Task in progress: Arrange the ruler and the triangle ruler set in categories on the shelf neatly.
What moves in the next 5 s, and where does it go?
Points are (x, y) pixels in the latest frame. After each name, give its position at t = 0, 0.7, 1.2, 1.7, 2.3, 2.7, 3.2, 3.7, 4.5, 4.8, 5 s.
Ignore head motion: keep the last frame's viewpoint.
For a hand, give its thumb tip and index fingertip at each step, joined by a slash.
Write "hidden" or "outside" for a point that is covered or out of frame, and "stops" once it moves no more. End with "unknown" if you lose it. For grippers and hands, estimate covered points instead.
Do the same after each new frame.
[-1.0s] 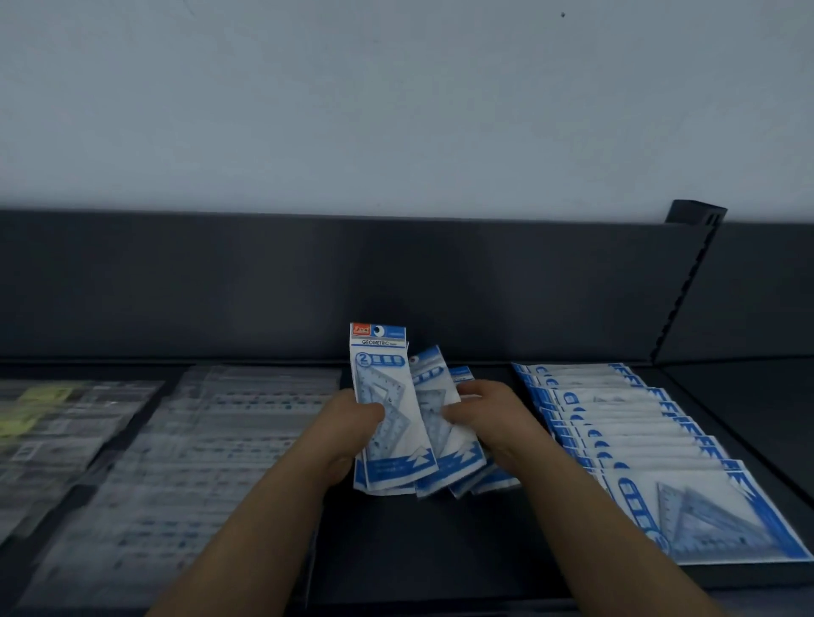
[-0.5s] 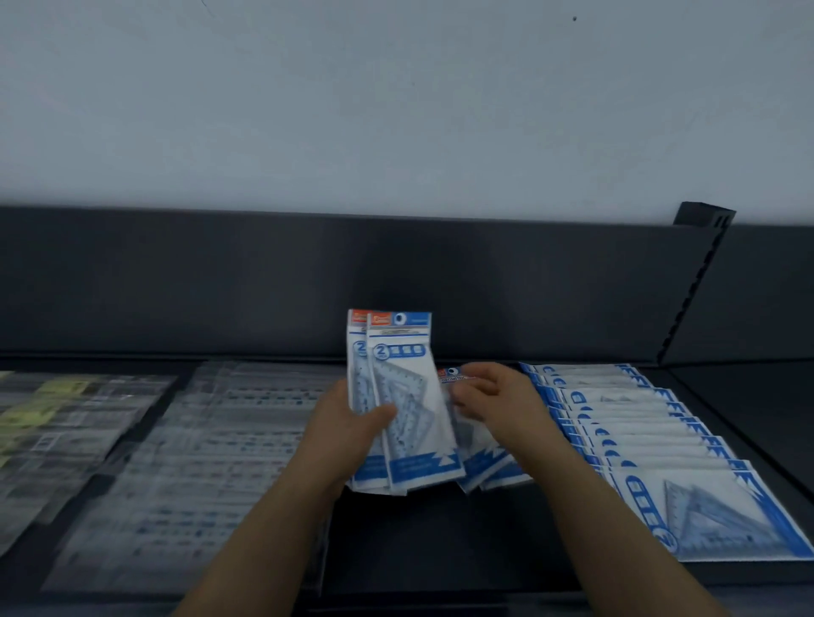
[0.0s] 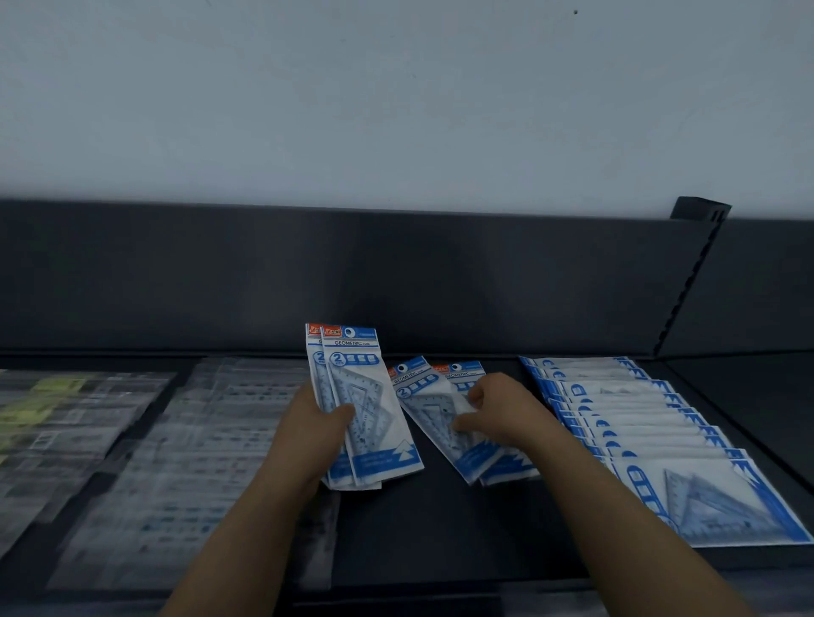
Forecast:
bunch of blue-and-white triangle ruler packs: (333, 410) (328, 407) (360, 414) (365, 422) (428, 384) (617, 454) (701, 479) hidden hidden hidden hidden
blue-and-white triangle ruler pack: (445, 424) (440, 380) (390, 421) (397, 437) hidden hidden hidden hidden hidden hidden hidden
blue-and-white triangle ruler pack: (501, 458) (501, 458) (476, 423) (477, 417) (475, 401) (659, 431) (707, 470) (716, 517) (660, 521) stops
overlapping row of triangle ruler packs: (642, 436) (642, 436) (642, 436) (642, 436) (642, 436) (642, 436) (642, 436) (642, 436) (600, 422) (588, 418) (581, 417)
left hand: (350, 402)/(345, 385) (344, 398)/(346, 383) (378, 408)/(366, 387) (386, 417)/(375, 399) (458, 412)/(459, 392) (600, 409)/(511, 354) (667, 483)/(644, 465) (647, 474)/(612, 450) (620, 425)/(566, 388) (587, 384)/(522, 354) (577, 373)/(526, 346)
right hand: (451, 425)/(468, 413) (475, 366)/(474, 372) (466, 442)/(494, 419) (494, 400)/(499, 409) (463, 429)/(460, 400) (672, 465)/(637, 424) (734, 488)/(707, 461) (750, 489)/(708, 403) (699, 404)/(678, 385) (696, 367)/(678, 367) (669, 349)/(646, 353)

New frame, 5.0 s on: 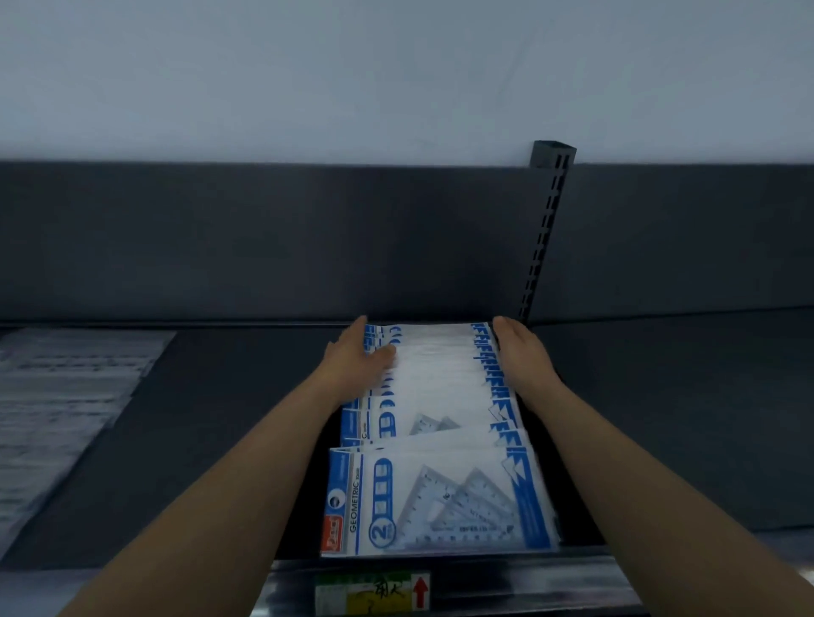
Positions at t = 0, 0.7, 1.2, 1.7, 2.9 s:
blue-and-white triangle ruler pack: (436, 499) (436, 499) (401, 495) (405, 486) (397, 493)
overlapping row of triangle ruler packs: (435, 385) (402, 388) stops
left hand: (395, 341)/(360, 312) (339, 347)/(324, 327) (332, 408)/(325, 371) (370, 444)/(374, 408) (331, 380)/(321, 360)
right hand: (498, 314)/(492, 318) (473, 329)/(455, 336) (491, 373)/(469, 375) (459, 428)/(447, 407) (479, 371)/(483, 361)

